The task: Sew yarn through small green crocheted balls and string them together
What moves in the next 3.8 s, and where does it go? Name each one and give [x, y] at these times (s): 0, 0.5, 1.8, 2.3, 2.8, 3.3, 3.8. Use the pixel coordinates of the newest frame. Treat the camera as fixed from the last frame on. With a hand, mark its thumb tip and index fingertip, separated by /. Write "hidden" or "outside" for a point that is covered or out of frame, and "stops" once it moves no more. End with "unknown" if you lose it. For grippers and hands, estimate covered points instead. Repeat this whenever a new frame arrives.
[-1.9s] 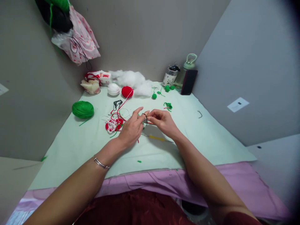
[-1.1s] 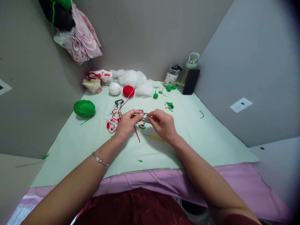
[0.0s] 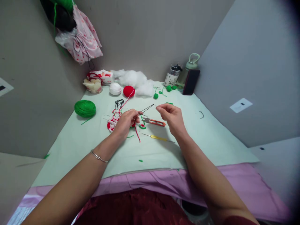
needle threaded with black yarn: [150, 107] [162, 106] [179, 106] [178, 107] [171, 110] [170, 111] [167, 113]
left hand: [139, 112]/[140, 116] [147, 116]/[147, 120] [142, 124]/[144, 124] [120, 104]/[117, 105] [125, 125]/[125, 125] [128, 123]/[129, 124] [129, 120]/[130, 118]
right hand: [157, 108]/[157, 110] [171, 101]/[173, 102] [186, 93]/[188, 97] [183, 94]/[186, 98] [177, 98]/[178, 99] [175, 99]/[175, 100] [170, 101]/[171, 102]

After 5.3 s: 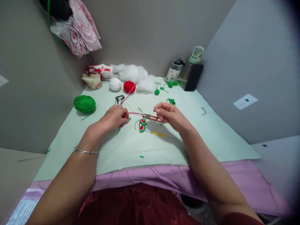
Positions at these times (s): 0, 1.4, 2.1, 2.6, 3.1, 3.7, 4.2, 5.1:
needle threaded with black yarn: [157, 116] [148, 116] [154, 108] [152, 109] stops
small green and red crocheted piece: [142, 123] [143, 120] [142, 111] [140, 110] [141, 109] [141, 110] [141, 110] [143, 111]
left hand: [127, 120]/[127, 119] [128, 117]/[127, 118] [144, 109]/[142, 108] [143, 107]/[141, 107] [143, 107]/[140, 107] [142, 108]/[140, 108] [143, 108]/[140, 108] [146, 110]/[143, 108]
right hand: [154, 110]/[154, 112] [148, 116]/[147, 120] [155, 109]/[153, 100] [155, 110]/[153, 112] [155, 111]/[153, 112] [155, 111]/[153, 113] [155, 112]/[153, 113] [152, 110]/[152, 112]

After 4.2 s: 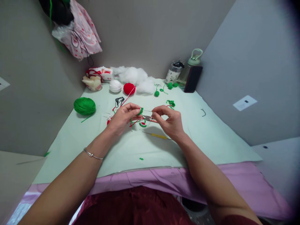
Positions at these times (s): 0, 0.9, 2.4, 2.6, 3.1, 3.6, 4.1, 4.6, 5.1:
needle threaded with black yarn: [151, 112] [151, 113] [151, 114] [149, 114] [152, 116] [154, 116] [169, 110] [174, 109] [180, 107]
small green and red crocheted piece: [141, 112] [143, 113] [147, 116] [147, 116] [147, 119] [145, 122] stops
left hand: [143, 110]/[140, 110] [146, 112]/[143, 110] [148, 115]/[144, 113] [150, 118]/[144, 114] [152, 120]/[148, 119] [155, 126]/[148, 124] stops
right hand: [155, 113]/[153, 115] [152, 112]/[152, 114] [148, 118]/[147, 112] [149, 115]/[147, 115] [153, 113]/[152, 114] [152, 111]/[155, 113] [173, 96]/[177, 100] [187, 94]/[191, 99] [194, 94]/[196, 98]

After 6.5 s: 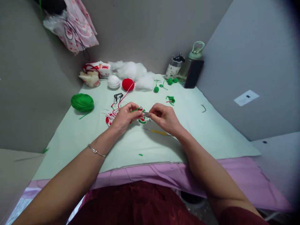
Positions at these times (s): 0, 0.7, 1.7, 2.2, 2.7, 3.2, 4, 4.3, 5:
needle threaded with black yarn: [147, 114] [146, 113] [149, 115] [149, 120] [148, 122] stops
small green and red crocheted piece: [141, 112] [140, 112] [143, 113] [145, 113] [142, 111] [146, 114] stops
left hand: [144, 112]/[138, 110] [145, 113]/[141, 111] [147, 114]/[143, 112] [148, 116]/[146, 113] [142, 112]/[142, 109] [148, 116]/[147, 113] stops
right hand: [150, 114]/[151, 117] [149, 115]/[150, 117] [149, 111]/[149, 115] [152, 110]/[151, 110] [144, 116]/[149, 122] [151, 108]/[150, 113] [149, 110]/[152, 115] stops

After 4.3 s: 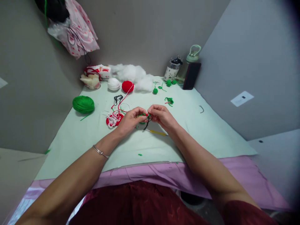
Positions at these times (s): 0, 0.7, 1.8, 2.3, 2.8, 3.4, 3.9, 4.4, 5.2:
needle threaded with black yarn: [147, 123] [147, 123] [146, 124] [153, 116] [166, 112] [164, 113] [151, 120] [152, 113] [152, 116]
left hand: [148, 118]/[146, 115] [148, 117]/[146, 116] [150, 119]/[148, 118] [151, 119]/[149, 118] [151, 119]/[148, 118] [146, 112]/[146, 113] stops
right hand: [147, 112]/[151, 115] [146, 111]/[150, 115] [147, 112]/[153, 119] [159, 103]/[162, 106] [172, 95]/[170, 98] [167, 98]/[167, 100] [149, 112]/[150, 114] [154, 111]/[153, 112] [153, 114]/[151, 117]

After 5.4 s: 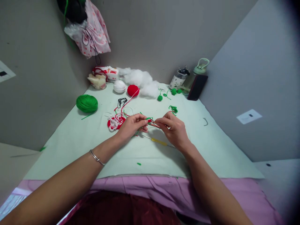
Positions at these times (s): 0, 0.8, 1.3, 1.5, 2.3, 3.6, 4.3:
needle threaded with black yarn: [155, 124] [155, 128] [155, 129] [155, 129] [152, 132] [148, 138] [178, 121]
small green and red crocheted piece: [149, 121] [152, 124] [152, 124] [153, 123] [150, 127] [150, 129] [152, 135]
left hand: [151, 121]/[147, 122] [151, 124]/[150, 126] [152, 125]/[151, 126] [153, 124]/[151, 124] [152, 127]/[151, 126] [157, 135]/[150, 130] [158, 137]/[154, 134]
right hand: [158, 121]/[155, 123] [156, 125]/[156, 127] [154, 125]/[159, 128] [154, 124]/[158, 127] [151, 126]/[150, 126] [152, 126]/[158, 132] [191, 102]/[196, 112]

